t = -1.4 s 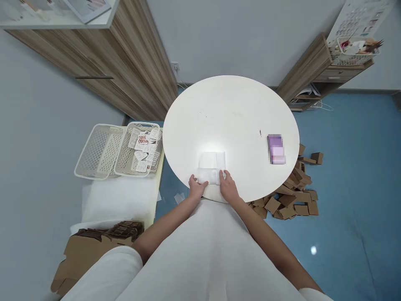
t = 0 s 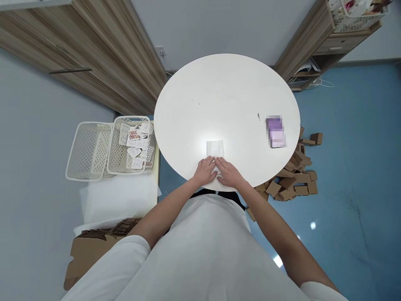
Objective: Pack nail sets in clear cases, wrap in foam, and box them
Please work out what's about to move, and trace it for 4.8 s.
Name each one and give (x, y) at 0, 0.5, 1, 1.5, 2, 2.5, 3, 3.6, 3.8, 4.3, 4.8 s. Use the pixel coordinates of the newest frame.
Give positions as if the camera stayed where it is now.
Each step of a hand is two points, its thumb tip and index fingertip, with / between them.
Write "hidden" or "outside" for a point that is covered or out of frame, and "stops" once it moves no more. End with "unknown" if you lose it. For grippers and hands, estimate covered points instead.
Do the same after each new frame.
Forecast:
white foam-wrapped nail set: (215, 158) (216, 173) (214, 164) (216, 165) (216, 164) (188, 147) (168, 130) stops
left hand: (217, 173)/(220, 162) (211, 187)/(219, 175) (211, 169)/(210, 162) (209, 169)/(204, 164) (211, 169)/(208, 164) (184, 158)/(179, 150) (168, 145)/(165, 135) (170, 155)/(166, 145) (175, 170)/(174, 162) (182, 209)/(182, 199) (146, 268)/(144, 255)
right hand: (219, 175)/(214, 161) (222, 187)/(215, 176) (221, 161)/(218, 156) (232, 168)/(232, 160) (222, 174)/(222, 164) (192, 158)/(195, 148) (169, 141)/(172, 132) (174, 154)/(181, 137) (187, 167)/(192, 150) (199, 187)/(197, 180) (165, 223)/(163, 217)

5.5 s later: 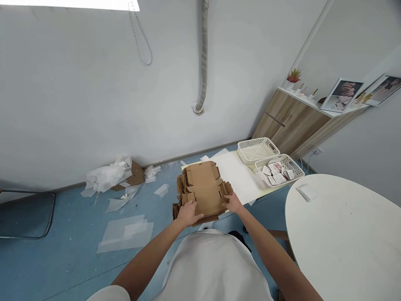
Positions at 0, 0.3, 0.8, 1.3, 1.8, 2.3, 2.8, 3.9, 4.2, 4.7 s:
brown cardboard box blank: (204, 187) (204, 185) (204, 184) (222, 185) (284, 206) (344, 245) (342, 259) (344, 257) (343, 260) (337, 261)
left hand: (203, 215)/(199, 205) (210, 213)/(207, 206) (204, 199)/(205, 203) (229, 214)/(233, 212) (265, 218)/(243, 194) (325, 240)/(316, 236) (326, 240)/(317, 236) (323, 261)/(345, 251) (325, 261)/(348, 251) (321, 264)/(339, 246)
right hand: (224, 205)/(223, 197) (222, 194)/(223, 187) (217, 214)/(217, 209) (240, 199)/(239, 192) (322, 235)/(318, 228) outside outside (386, 290)/(380, 288) (388, 295)/(376, 291) (335, 289)/(354, 271)

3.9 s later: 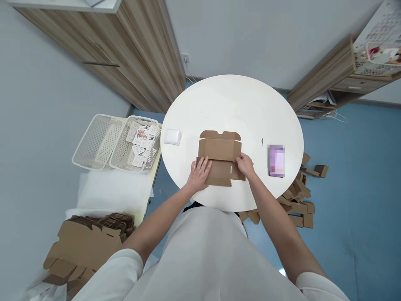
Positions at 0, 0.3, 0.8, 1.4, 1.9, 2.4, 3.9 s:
brown cardboard box blank: (220, 160) (221, 162) (218, 168) (214, 172) (214, 173) (215, 173) (221, 172)
left hand: (207, 184)/(212, 163) (208, 183)/(214, 160) (206, 189)/(207, 165) (197, 186)/(194, 171) (194, 182)/(193, 171) (200, 182)/(197, 174) (212, 196)/(209, 169)
right hand: (238, 160)/(237, 161) (240, 162)/(236, 165) (222, 190)/(224, 167) (219, 194)/(222, 169) (218, 196)/(222, 170) (217, 200)/(219, 172) (241, 181)/(240, 175)

